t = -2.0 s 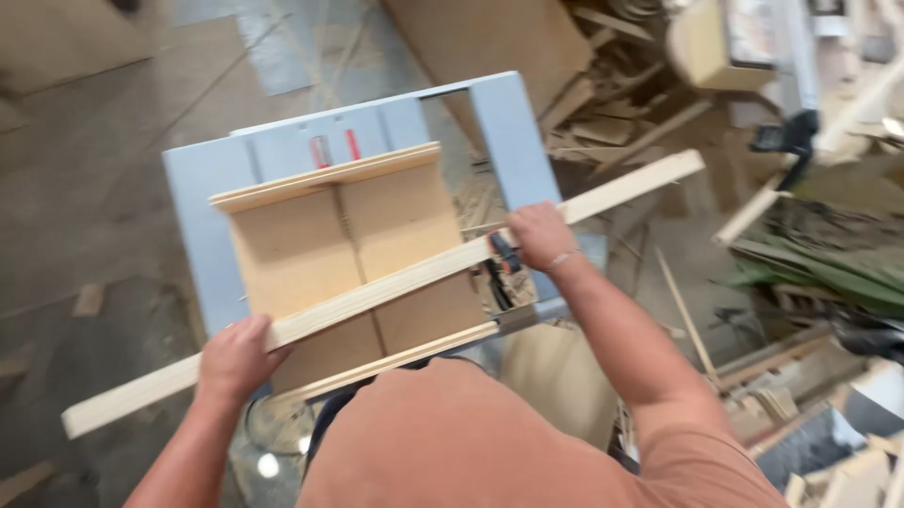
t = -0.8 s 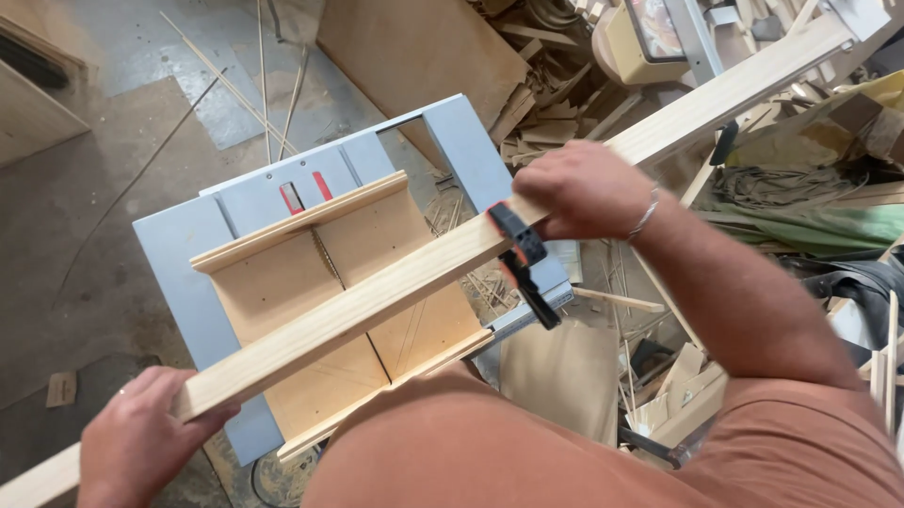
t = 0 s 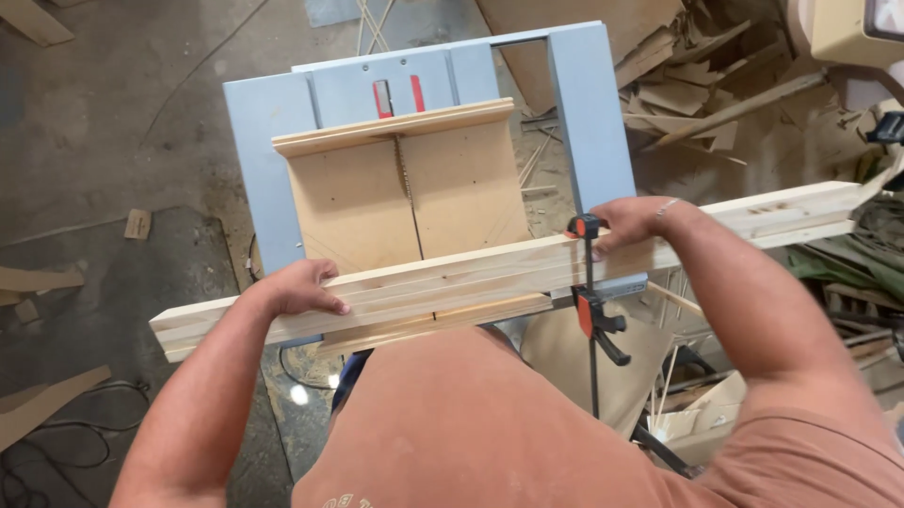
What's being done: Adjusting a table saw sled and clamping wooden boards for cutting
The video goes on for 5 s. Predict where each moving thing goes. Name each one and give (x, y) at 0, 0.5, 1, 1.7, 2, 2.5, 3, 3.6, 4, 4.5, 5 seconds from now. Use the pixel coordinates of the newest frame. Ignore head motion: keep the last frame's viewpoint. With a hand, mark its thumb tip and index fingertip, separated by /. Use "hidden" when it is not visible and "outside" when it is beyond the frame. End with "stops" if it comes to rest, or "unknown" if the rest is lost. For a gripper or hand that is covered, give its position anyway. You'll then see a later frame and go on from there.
clamped bundle of pine boards: (501, 274) (495, 273) (506, 267) (469, 269) (458, 270) (456, 276) (446, 276) (458, 280) (460, 297) (494, 323) (528, 356)
left hand: (345, 313)/(335, 289) (359, 305)/(344, 281) (310, 298)/(285, 270) (293, 287)/(275, 284) (293, 288)/(274, 287) (264, 309)/(228, 267) (169, 303)/(189, 322) (170, 300)/(179, 310) (132, 335)/(145, 335) (108, 314)/(169, 322) (136, 295)/(228, 269)
right hand: (590, 260)/(590, 234) (587, 262)/(584, 240) (586, 239)/(592, 228) (426, 292)/(425, 243) (420, 297)/(421, 243) (457, 253)/(473, 211) (676, 216)/(712, 210) (648, 226)/(684, 255) (684, 249)/(686, 254) (900, 322)/(852, 306) outside

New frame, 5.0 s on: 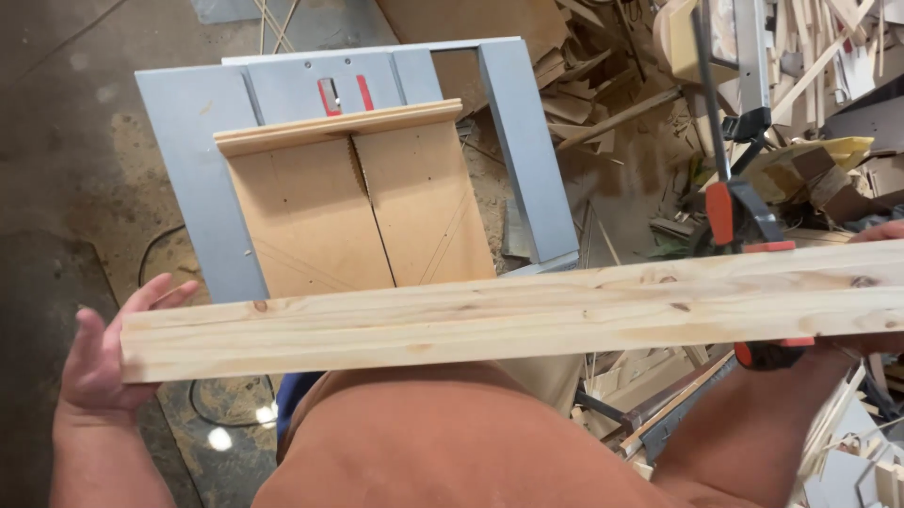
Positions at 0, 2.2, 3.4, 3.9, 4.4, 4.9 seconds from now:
clamped bundle of pine boards: (544, 313) (438, 265) (463, 266) (462, 264) (504, 239) (528, 234)
left hand: (81, 313)/(176, 281) (60, 361)/(88, 391) (185, 330)/(154, 330) (176, 332)/(167, 333) (245, 308)/(229, 304) (286, 307)/(273, 294)
right hand: (868, 279)/(851, 219) (598, 173)/(639, 199) (601, 199)/(639, 222) (528, 231)/(535, 197) (444, 317)/(426, 255) (448, 307)/(431, 251)

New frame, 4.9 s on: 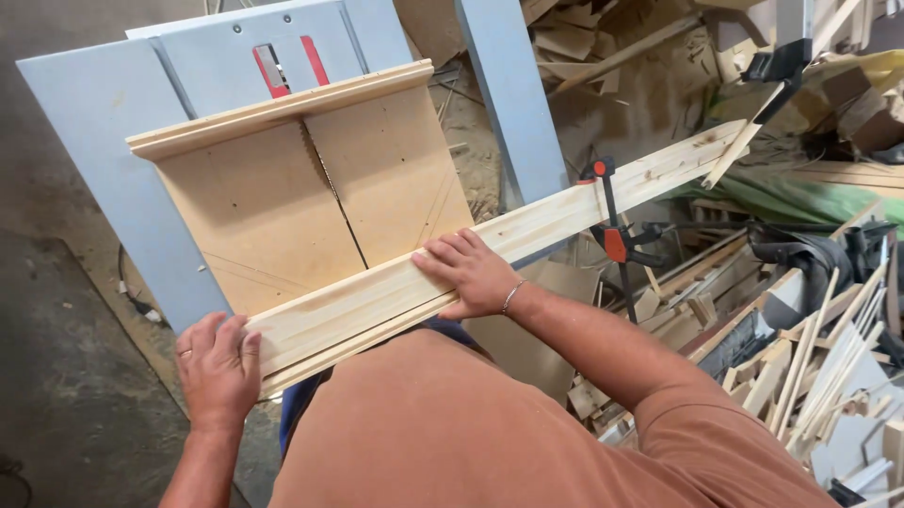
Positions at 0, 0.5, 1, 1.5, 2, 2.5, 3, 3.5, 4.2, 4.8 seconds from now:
clamped bundle of pine boards: (523, 231) (521, 234) (513, 242) (456, 259) (427, 269) (393, 302) (347, 315) (341, 322) (333, 334) (404, 296)
wooden crosscut sled: (339, 219) (339, 219) (339, 219) (339, 219) (322, 236) (265, 256) (198, 281) (145, 285) (149, 287) (166, 273)
blue-grey table saw: (339, 176) (339, 176) (339, 176) (327, 184) (289, 199) (280, 212) (255, 219) (199, 217) (212, 212) (221, 202)
left hand: (257, 335)/(242, 321) (288, 357)/(252, 315) (289, 337)/(262, 308) (158, 289)/(155, 285) (128, 288)/(146, 291) (95, 307)/(108, 309) (41, 326)/(55, 326) outside outside (151, 463)/(103, 382)
right hand: (436, 320)/(412, 260) (449, 311)/(424, 259) (368, 314)/(326, 298) (363, 337)/(318, 289) (357, 350)/(308, 298) (301, 390)/(252, 330) (234, 418)/(171, 354) (170, 412)/(117, 377) (181, 429)/(112, 381) (186, 422)/(128, 371)

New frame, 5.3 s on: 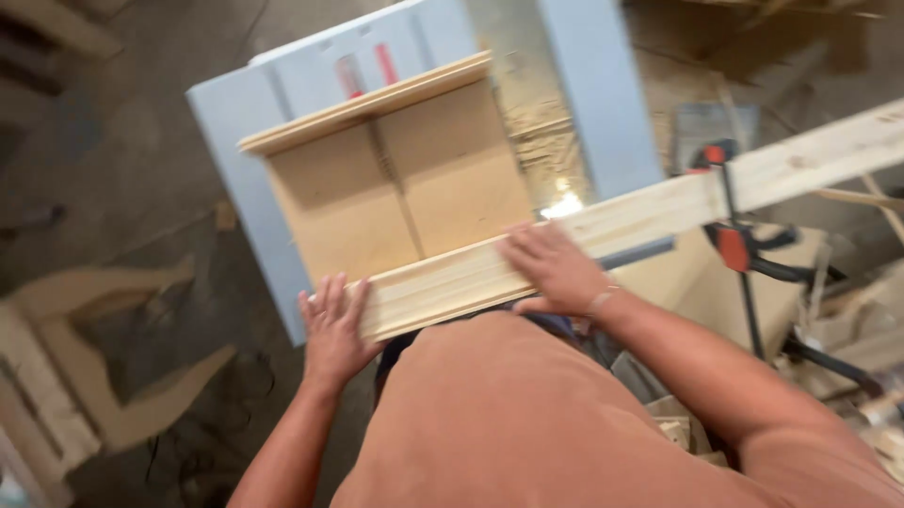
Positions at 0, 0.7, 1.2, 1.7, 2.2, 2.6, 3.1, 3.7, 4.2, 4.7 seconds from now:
clamped bundle of pine boards: (621, 222) (572, 190) (549, 158) (537, 149) (545, 146) (540, 149) (534, 158) stops
wooden crosscut sled: (403, 205) (398, 178) (396, 154) stops
left hand: (386, 341)/(370, 281) (366, 303)/(352, 248) (372, 287)/(341, 221) (357, 248)/(332, 217) (363, 246)/(340, 214) (354, 266)/(340, 222) (347, 257)/(332, 223) (367, 253)/(340, 222) (362, 244)/(335, 220) (361, 243)/(333, 220)
right hand: (513, 318)/(498, 250) (547, 246)/(522, 198) (562, 220)/(522, 168) (549, 201)/(524, 163) (561, 198)/(526, 157) (542, 199)/(512, 161) (570, 199)/(532, 153) (567, 198)/(529, 155) (568, 205)/(529, 157) (567, 208)/(529, 158)

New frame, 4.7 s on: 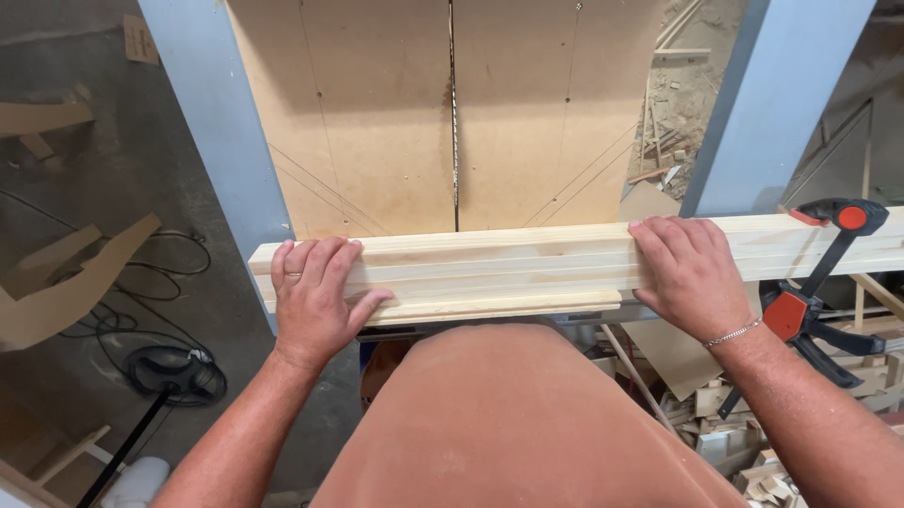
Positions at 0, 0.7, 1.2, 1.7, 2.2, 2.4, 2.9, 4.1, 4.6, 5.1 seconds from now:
clamped bundle of pine boards: (647, 255) (636, 259) (633, 257) (629, 257) (619, 264) (616, 266) (622, 268) (582, 296) (586, 280) (578, 288)
left hand: (393, 293)/(357, 249) (394, 296)/(355, 249) (392, 299)/(356, 248) (388, 297)/(355, 248) (340, 285)/(296, 246) (262, 273)/(239, 241) (243, 246)/(259, 243) (169, 231)/(227, 248) (375, 289)/(331, 239) (265, 277)/(229, 245)

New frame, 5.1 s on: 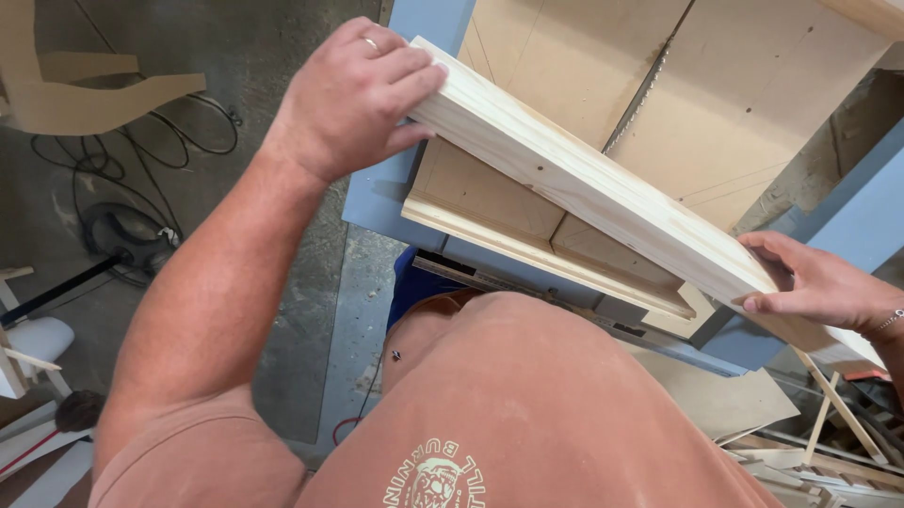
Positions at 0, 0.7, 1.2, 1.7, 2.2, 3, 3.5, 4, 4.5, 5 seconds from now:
clamped bundle of pine boards: (727, 268) (749, 296) (750, 281) (747, 272) (753, 269) (763, 279) (758, 273) (757, 269) (760, 270) (745, 277)
left hand: (428, 135)/(437, 77) (479, 202)/(474, 104) (498, 236)/(523, 165) (477, 201)/(534, 175) (481, 196)/(536, 170) (466, 230)/(526, 181) (481, 223)/(532, 199) (484, 218)/(533, 198) (472, 234)/(528, 186) (488, 206)/(501, 142)
right hand: (745, 305)/(735, 248) (711, 320)/(733, 259) (733, 325)/(773, 260) (754, 318)/(780, 265) (760, 311)/(780, 264) (622, 301)/(651, 232) (611, 279)/(628, 233) (617, 272)/(630, 231) (598, 273)/(631, 205) (565, 224)/(610, 202)

